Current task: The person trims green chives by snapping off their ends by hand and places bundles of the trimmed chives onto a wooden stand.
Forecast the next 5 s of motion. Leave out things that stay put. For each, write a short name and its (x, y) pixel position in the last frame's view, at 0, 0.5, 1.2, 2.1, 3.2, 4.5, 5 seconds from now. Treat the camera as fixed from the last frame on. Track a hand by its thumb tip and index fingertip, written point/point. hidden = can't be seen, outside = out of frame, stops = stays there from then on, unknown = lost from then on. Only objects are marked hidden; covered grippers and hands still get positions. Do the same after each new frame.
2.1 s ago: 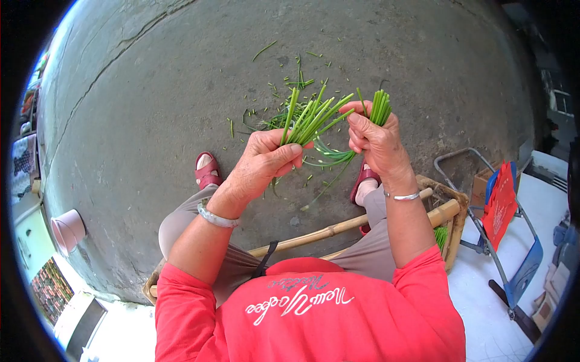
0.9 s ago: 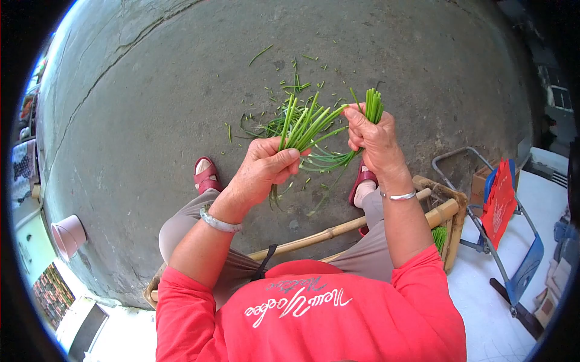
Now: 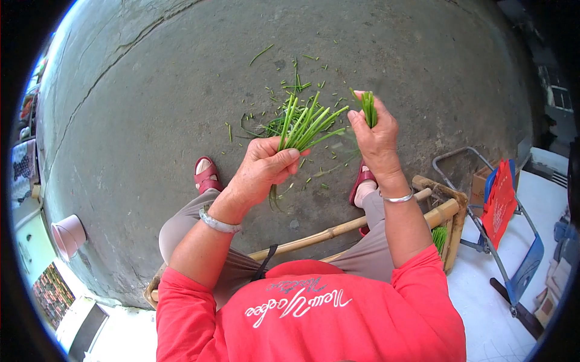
bunch of green chives: (301, 131) (304, 136) (308, 143) (306, 138) (306, 145) (283, 126) (282, 124)
bundle of trimmed green chives: (369, 115) (372, 113) (356, 124) (356, 121) (357, 123) (335, 136) (344, 130)
left hand: (298, 151)/(307, 153) (302, 157)/(311, 158) (303, 163)/(309, 164) (303, 159)/(309, 163) (304, 163)/(309, 167) (288, 139)/(294, 142) (289, 141)/(295, 139)
right hand: (351, 114)/(357, 108) (355, 110)/(363, 121) (338, 133)/(338, 132) (342, 123)/(342, 113) (332, 127)/(333, 128) (327, 134)/(327, 118) (333, 134)/(335, 137)

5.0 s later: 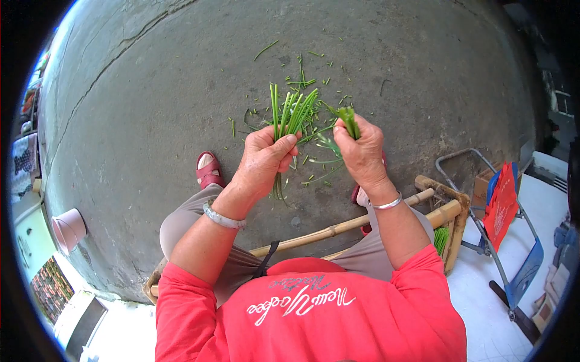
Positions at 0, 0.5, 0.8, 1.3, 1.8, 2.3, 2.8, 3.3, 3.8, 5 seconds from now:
bunch of green chives: (287, 119) (276, 115) (289, 120) (295, 123) (302, 126) (306, 131) (307, 133) (303, 130) (298, 127) (294, 128)
bundle of trimmed green chives: (350, 127) (364, 119) (344, 133) (343, 136) (354, 129) (356, 128) (352, 128) (354, 130) (345, 135) (344, 124)
left hand: (294, 137)/(300, 135) (284, 130)/(291, 129) (295, 135)/(301, 134) (301, 140)/(307, 140) (306, 146)/(313, 144) (311, 151)/(317, 148) (311, 153)/(318, 151) (307, 146)/(315, 148) (310, 146)/(320, 151) (303, 146)/(312, 156)
right hand: (339, 131)/(340, 134) (345, 116)/(344, 111) (321, 131)/(319, 132) (321, 136)/(314, 138) (340, 118)/(331, 122) (337, 122)/(337, 128) (339, 120)/(333, 122) (346, 120)/(338, 122) (332, 127)/(327, 132) (349, 129)/(351, 119)

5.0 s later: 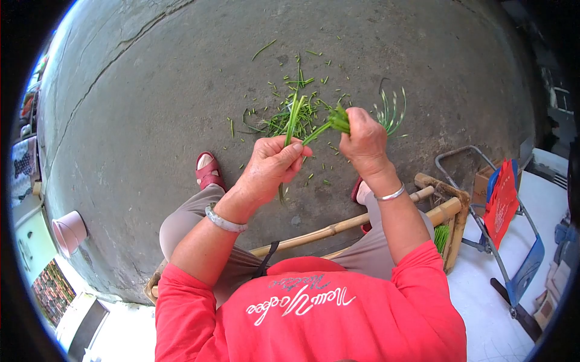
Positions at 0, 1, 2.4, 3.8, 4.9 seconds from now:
bunch of green chives: (292, 127) (306, 134) (313, 145) hidden hidden
bundle of trimmed green chives: (343, 122) (356, 123) (356, 123) (362, 135) (316, 159)
left hand: (302, 145)/(310, 155) (311, 148)/(320, 160) (312, 159)/(312, 172) (308, 157)/(309, 157) (270, 113)/(290, 109)
right hand: (348, 127)/(350, 118) (341, 116)/(332, 118) (337, 130)/(337, 130) (374, 99)/(364, 101) (302, 162)/(297, 166)

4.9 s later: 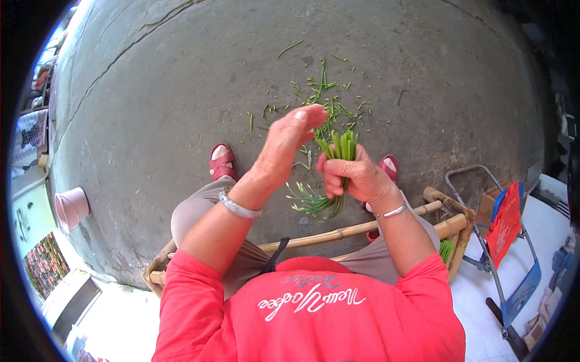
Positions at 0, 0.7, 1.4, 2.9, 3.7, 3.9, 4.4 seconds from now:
bundle of trimmed green chives: (342, 161) (330, 209) (457, 205) (441, 284) stops
left hand: (303, 111)/(321, 109) (352, 184)/(354, 173) (297, 124)/(313, 126) (302, 214)/(306, 215) (303, 216)/(307, 215) stops
right hand: (328, 162)/(323, 166) (298, 208)/(305, 206) (429, 187)/(422, 188) (463, 254)/(460, 247) (381, 294)/(394, 289) (374, 296)/(380, 293) (371, 288)/(374, 287)

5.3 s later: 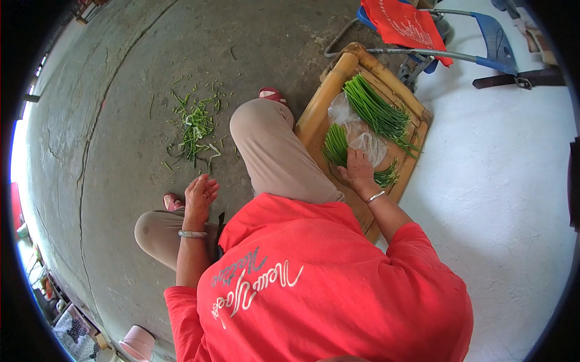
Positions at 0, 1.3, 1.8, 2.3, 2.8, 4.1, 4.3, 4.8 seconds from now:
thick bunch of green chives: (339, 152) (349, 159) (369, 155) (158, 109) (123, 133) (106, 120) (105, 115) (102, 117)
left hand: (201, 176)/(208, 175) (202, 177)/(207, 175) (201, 176)/(208, 174) (186, 169)/(195, 161) (147, 124)/(157, 116) (139, 126)/(153, 118) (140, 124)/(153, 119) (139, 126)/(150, 122)
right hand: (342, 168)/(350, 154) (348, 166)/(350, 164) (365, 153)/(365, 155) (185, 76)/(187, 84) (143, 119)/(143, 123) (139, 109)/(137, 114) stops

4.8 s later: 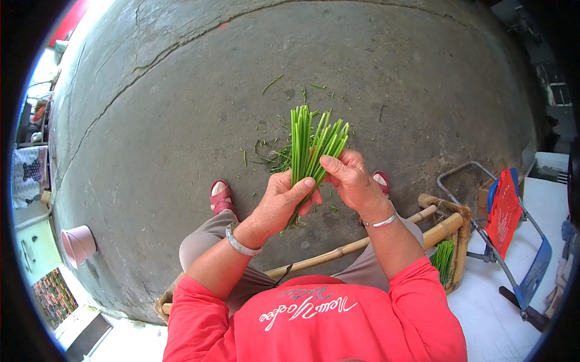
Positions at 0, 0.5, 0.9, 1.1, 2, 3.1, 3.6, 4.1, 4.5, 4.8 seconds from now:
thick bunch of green chives: (310, 158) (304, 153) (303, 154) (303, 154) (296, 144) (307, 146) (311, 150) (303, 143) (297, 141) (306, 145)
few green chive stalks: hidden hidden hidden hidden (327, 160) (339, 157) (367, 145) (363, 149) (359, 139) (356, 147)
left hand: (311, 177)/(322, 180) (312, 179)/(317, 178) (313, 178)/(316, 180) (312, 177)/(315, 178) (301, 171)/(304, 174) (309, 173)/(314, 176) (313, 179)/(318, 182) (307, 171)/(311, 175) (302, 169)/(306, 174) (307, 172)/(313, 177)
right hand: (326, 156)/(312, 158) (337, 147)/(331, 146) (324, 155)/(330, 160) (329, 153)/(332, 160) (348, 147)/(347, 151) (346, 151)/(334, 155) (359, 135)/(354, 136) (354, 141)/(357, 139) (353, 136)/(356, 127) (342, 142)/(336, 147)

